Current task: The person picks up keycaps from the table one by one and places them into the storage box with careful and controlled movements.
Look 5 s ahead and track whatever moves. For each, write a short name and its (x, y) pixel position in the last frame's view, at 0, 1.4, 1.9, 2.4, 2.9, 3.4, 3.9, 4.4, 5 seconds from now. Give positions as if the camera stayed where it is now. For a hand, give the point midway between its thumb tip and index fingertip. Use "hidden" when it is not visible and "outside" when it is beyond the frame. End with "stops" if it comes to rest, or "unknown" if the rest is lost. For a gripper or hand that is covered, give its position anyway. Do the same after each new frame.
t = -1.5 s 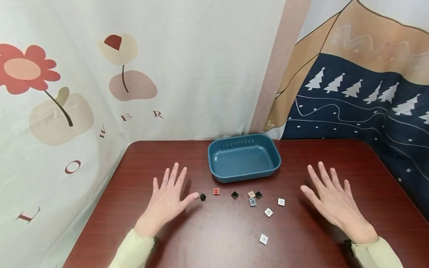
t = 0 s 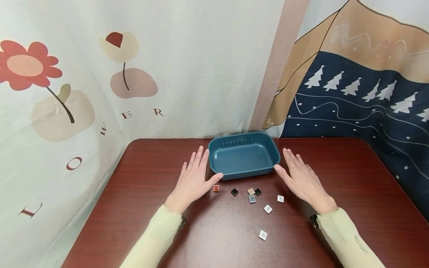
white keycap: (281, 199) (281, 199) (281, 199) (281, 199) (281, 199) (281, 199) (280, 199) (281, 197) (286, 183)
right hand: (275, 159) (269, 161) (271, 164) (280, 175) (270, 193) (270, 200) (271, 202) (275, 199) (277, 183)

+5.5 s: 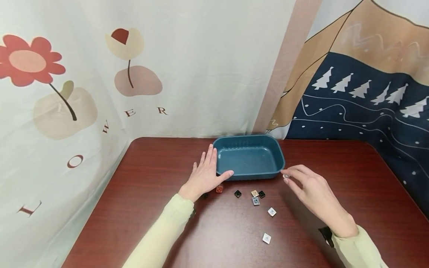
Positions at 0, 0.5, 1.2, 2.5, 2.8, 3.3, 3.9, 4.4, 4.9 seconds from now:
white keycap: (286, 176) (275, 165) (263, 160) (256, 161) (256, 163) stops
right hand: (278, 177) (268, 167) (255, 161) (249, 160) (249, 160) (250, 160) (249, 184) (250, 208) (249, 235)

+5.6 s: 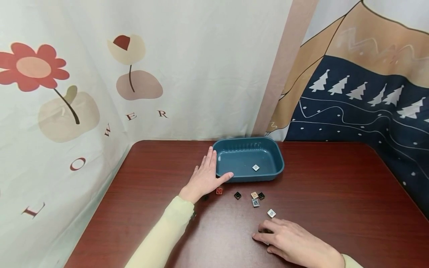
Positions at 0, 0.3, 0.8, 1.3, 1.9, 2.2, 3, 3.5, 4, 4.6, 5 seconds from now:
white keycap: (267, 243) (267, 244) (266, 236) (264, 228) (268, 215) (270, 204) (276, 176) (273, 166) (267, 159) (262, 158) (260, 158)
right hand: (255, 248) (256, 249) (256, 245) (258, 233) (261, 219) (261, 207) (268, 177) (266, 167) (260, 160) (254, 159) (253, 158)

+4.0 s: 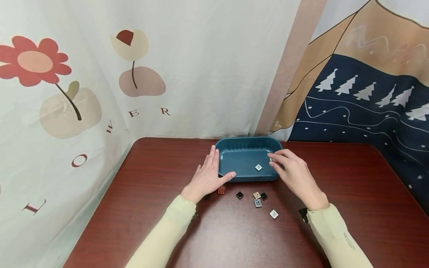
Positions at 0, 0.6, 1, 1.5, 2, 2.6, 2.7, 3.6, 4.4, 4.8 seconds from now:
right hand: (264, 161) (258, 159) (257, 158) (258, 161) (259, 156) (260, 166) (261, 169) (259, 198) (256, 211) (259, 219)

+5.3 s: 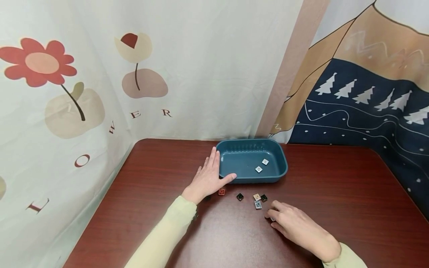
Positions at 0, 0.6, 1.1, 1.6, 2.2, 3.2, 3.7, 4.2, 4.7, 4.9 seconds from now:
white keycap: (273, 219) (274, 217) (273, 209) (270, 189) (268, 171) (250, 160) (247, 163) stops
right hand: (264, 223) (266, 222) (264, 211) (263, 190) (260, 173) (242, 161) (239, 162) (239, 160) (243, 160) (245, 165)

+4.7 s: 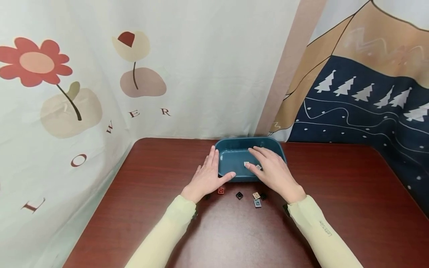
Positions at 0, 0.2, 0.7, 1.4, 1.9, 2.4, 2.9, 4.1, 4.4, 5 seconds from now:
black keycap: (263, 197) (263, 197) (263, 197) (263, 197) (263, 197) (263, 197) (262, 199) (265, 198) (265, 195) (265, 188)
right hand: (242, 158) (243, 164) (249, 180) (258, 193) (255, 197) (254, 198) (256, 200) (259, 198) (259, 196) (258, 189)

